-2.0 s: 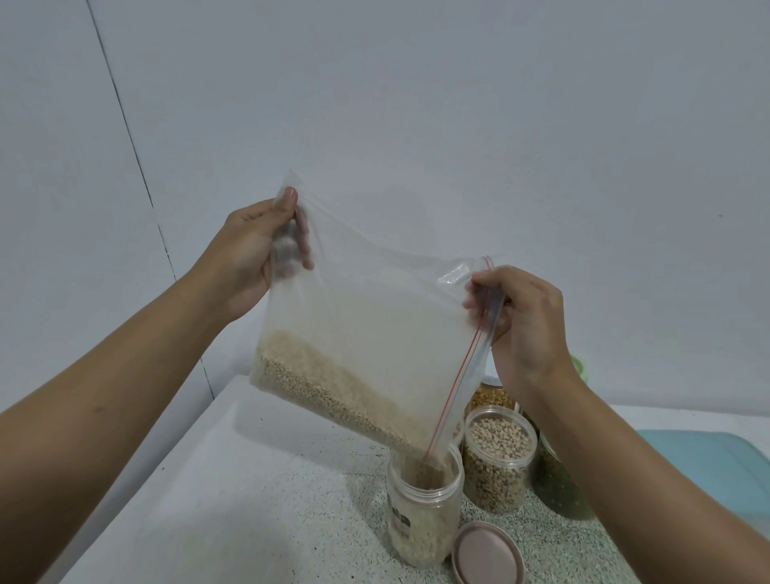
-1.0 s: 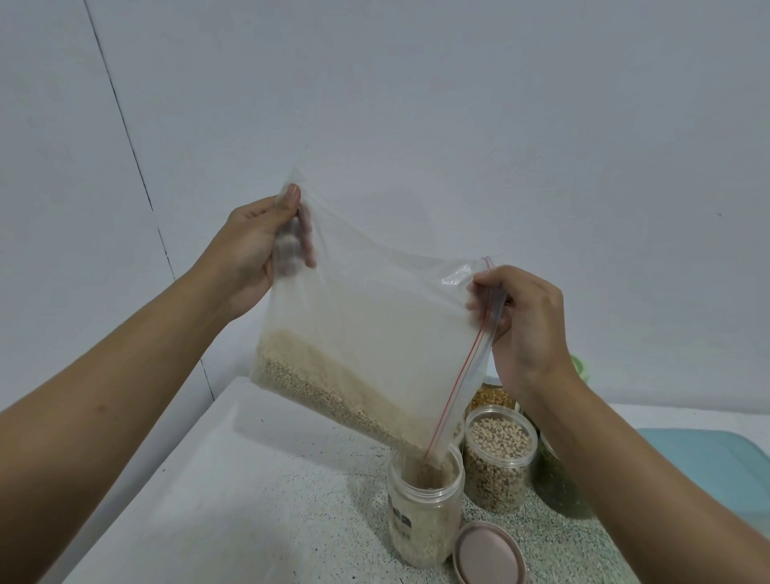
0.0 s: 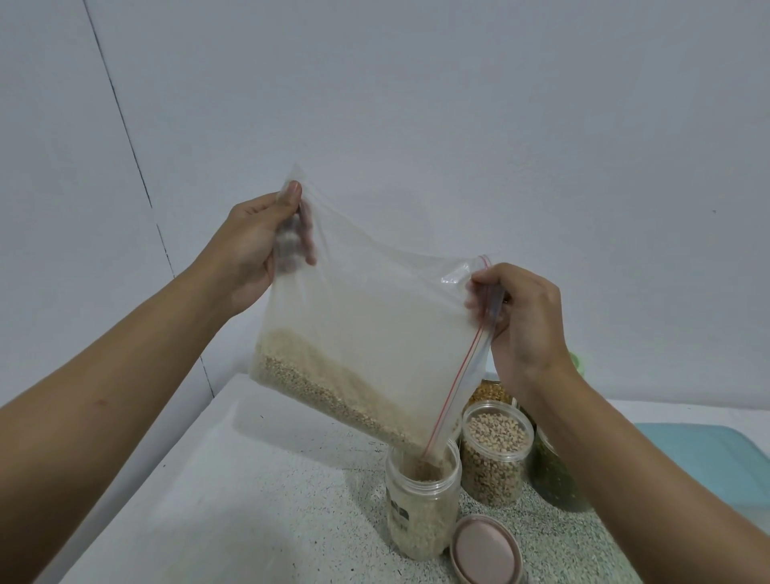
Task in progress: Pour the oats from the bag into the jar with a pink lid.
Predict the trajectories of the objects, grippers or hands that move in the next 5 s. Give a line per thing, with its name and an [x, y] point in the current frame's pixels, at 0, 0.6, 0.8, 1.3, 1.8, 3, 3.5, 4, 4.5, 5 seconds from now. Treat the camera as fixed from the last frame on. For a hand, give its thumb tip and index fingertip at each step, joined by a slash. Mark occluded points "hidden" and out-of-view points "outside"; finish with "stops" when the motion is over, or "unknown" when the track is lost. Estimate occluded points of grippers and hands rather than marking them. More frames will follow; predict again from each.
clear zip bag with red seal: [374, 330] [374, 328] [373, 328] [373, 326] [370, 327] [376, 327] [376, 326] [370, 319] [366, 314] [361, 315]
left hand: [301, 185]/[312, 222] [303, 182]/[313, 220] [301, 184]/[312, 220] [302, 178]/[313, 217] [301, 179]/[312, 219] [308, 179]/[318, 217] [307, 181]/[317, 219] [305, 169]/[313, 212] [304, 157]/[312, 201] [298, 157]/[306, 202]

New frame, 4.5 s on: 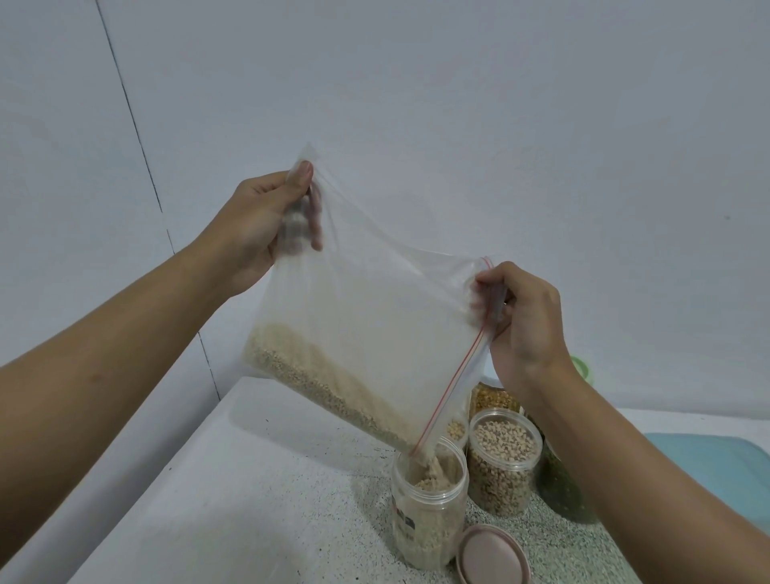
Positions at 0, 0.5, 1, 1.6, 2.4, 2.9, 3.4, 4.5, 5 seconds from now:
clear zip bag with red seal: [372, 321] [368, 323] [387, 330] [384, 317] [356, 309] [355, 307] [363, 313] [392, 319] [389, 316]
left hand: [312, 165]/[319, 209] [306, 165]/[313, 210] [326, 172]/[332, 215] [329, 163]/[332, 205] [301, 140]/[309, 185] [297, 136]/[306, 180] [308, 144]/[316, 190] [341, 151]/[347, 195] [344, 146]/[348, 193]
right hand: [479, 278]/[481, 284] [476, 281]/[478, 291] [496, 285]/[499, 294] [491, 275]/[496, 285] [467, 264]/[471, 275] [464, 262]/[468, 269] [474, 270]/[477, 276] [504, 276]/[509, 287] [503, 276]/[505, 286]

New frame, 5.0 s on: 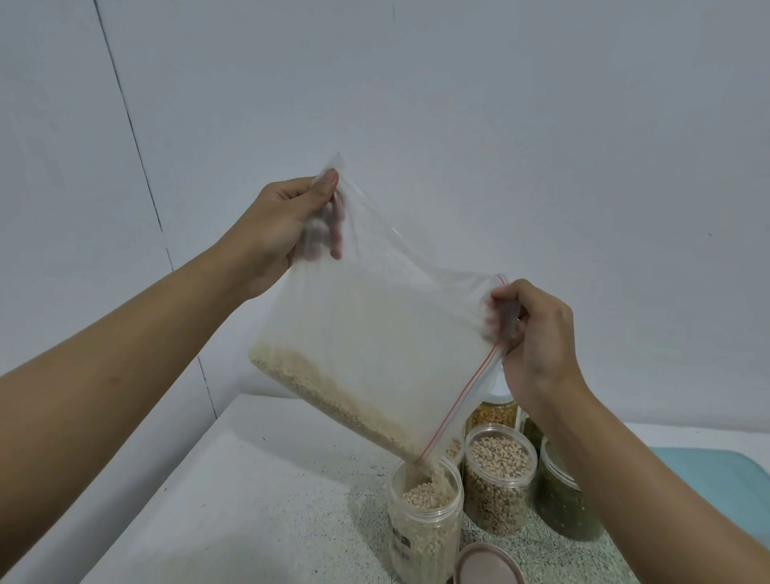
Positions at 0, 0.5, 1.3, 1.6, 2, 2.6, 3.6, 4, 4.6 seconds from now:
clear zip bag with red seal: [383, 334] [375, 334] [376, 340] [382, 346] [385, 345] [378, 357] [369, 351] [371, 348] [376, 346]
left hand: [338, 173]/[342, 217] [330, 173]/[339, 213] [335, 173]/[343, 218] [345, 187]/[347, 226] [349, 183]/[345, 230] [347, 209]/[305, 236] [346, 194]/[309, 221] [348, 189]/[310, 214] [358, 187]/[318, 215]
right hand: [492, 294]/[493, 304] [484, 297]/[483, 305] [487, 300]/[496, 315] [492, 302]/[495, 316] [496, 302]/[499, 314] [499, 308]/[500, 321] [504, 295]/[492, 316] [509, 287]/[500, 309] [516, 289]/[500, 304]

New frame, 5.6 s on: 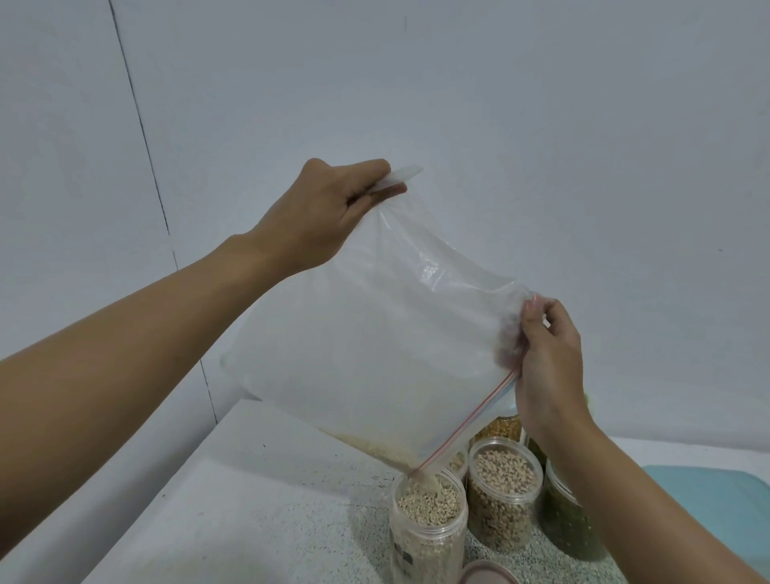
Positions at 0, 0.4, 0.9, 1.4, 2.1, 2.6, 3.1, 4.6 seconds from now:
clear zip bag with red seal: [387, 341] [391, 342] [404, 351] [398, 341] [400, 337] [399, 352] [419, 327] [364, 404]
left hand: [391, 181]/[348, 200] [413, 176]/[366, 194] [429, 193]/[388, 212] [435, 189]/[390, 206] [421, 184]/[382, 218] [293, 322]/[286, 353] [336, 270]/[311, 304] [311, 369]/[307, 378]
right hand: [533, 293]/[515, 310] [539, 299]/[524, 319] [553, 306]/[536, 322] [546, 310]/[529, 324] [546, 303]/[531, 320] [534, 313]/[519, 328] [542, 318]/[529, 329] [366, 293]/[373, 303]

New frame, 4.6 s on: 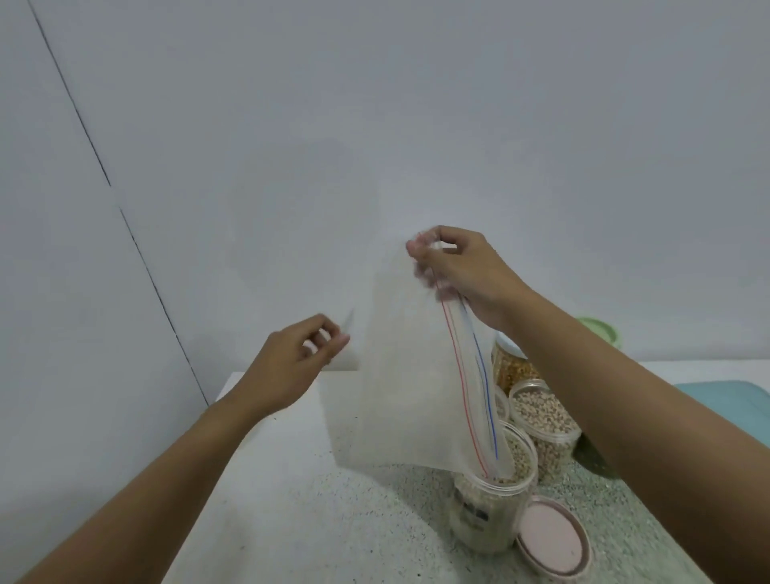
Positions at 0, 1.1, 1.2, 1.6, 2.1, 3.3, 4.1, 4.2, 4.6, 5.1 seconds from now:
clear zip bag with red seal: [419, 367] [505, 385] [540, 387] [617, 384] [736, 368] outside [748, 508] [751, 508] [768, 504] [766, 512]
rectangular container with teal lid: [731, 409] [731, 409] [731, 409] [731, 409] [731, 409] [731, 409] outside outside [741, 425] [736, 424]
left hand: [347, 335]/[339, 346] [454, 210]/[465, 239] [481, 217]/[494, 239] [564, 256]/[573, 278] [730, 263]/[730, 243] [684, 424]/[678, 419] [728, 324]/[722, 326] [720, 358]/[714, 361] [684, 417]/[681, 425] [746, 421]/[742, 417]
right hand: [407, 240]/[414, 251] [567, 337]/[565, 341] [613, 332]/[605, 340] [738, 330]/[720, 310] outside outside outside outside outside outside

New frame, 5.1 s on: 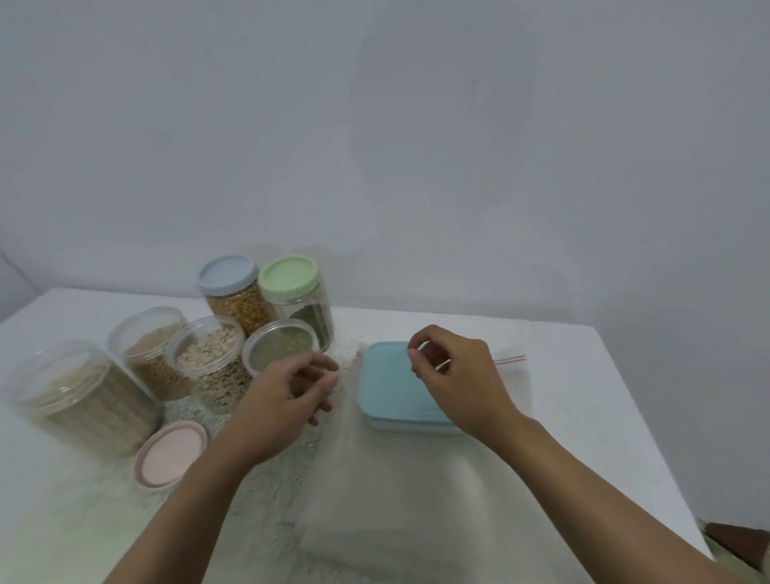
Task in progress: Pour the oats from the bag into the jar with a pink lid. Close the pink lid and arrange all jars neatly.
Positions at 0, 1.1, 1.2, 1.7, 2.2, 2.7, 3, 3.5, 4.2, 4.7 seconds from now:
clear labeled oat jar: [84, 403] [94, 402] [98, 400] [123, 402] [126, 415] [99, 408] [105, 415] [126, 415] [123, 413] [131, 413]
pink jar lid: [170, 454] [166, 459] [163, 463] [59, 355] [43, 372] [53, 369] [38, 375] [54, 371] [46, 373] [27, 373]
left hand: [332, 376]/[337, 372] [44, 380]/[56, 341] [47, 394]/[55, 346] [83, 415]/[77, 352] [84, 410]/[95, 363] [72, 394]/[60, 355] [52, 397]/[93, 363] [90, 420]/[96, 378] [81, 410]/[80, 359] [87, 409]/[96, 363]
right hand: [414, 351]/[411, 358] [127, 470]/[161, 421] [127, 468]/[160, 420] [25, 359]/[27, 351] outside/[9, 370] outside/[30, 360] outside/[12, 349] outside/[45, 340] outside/[14, 359] outside

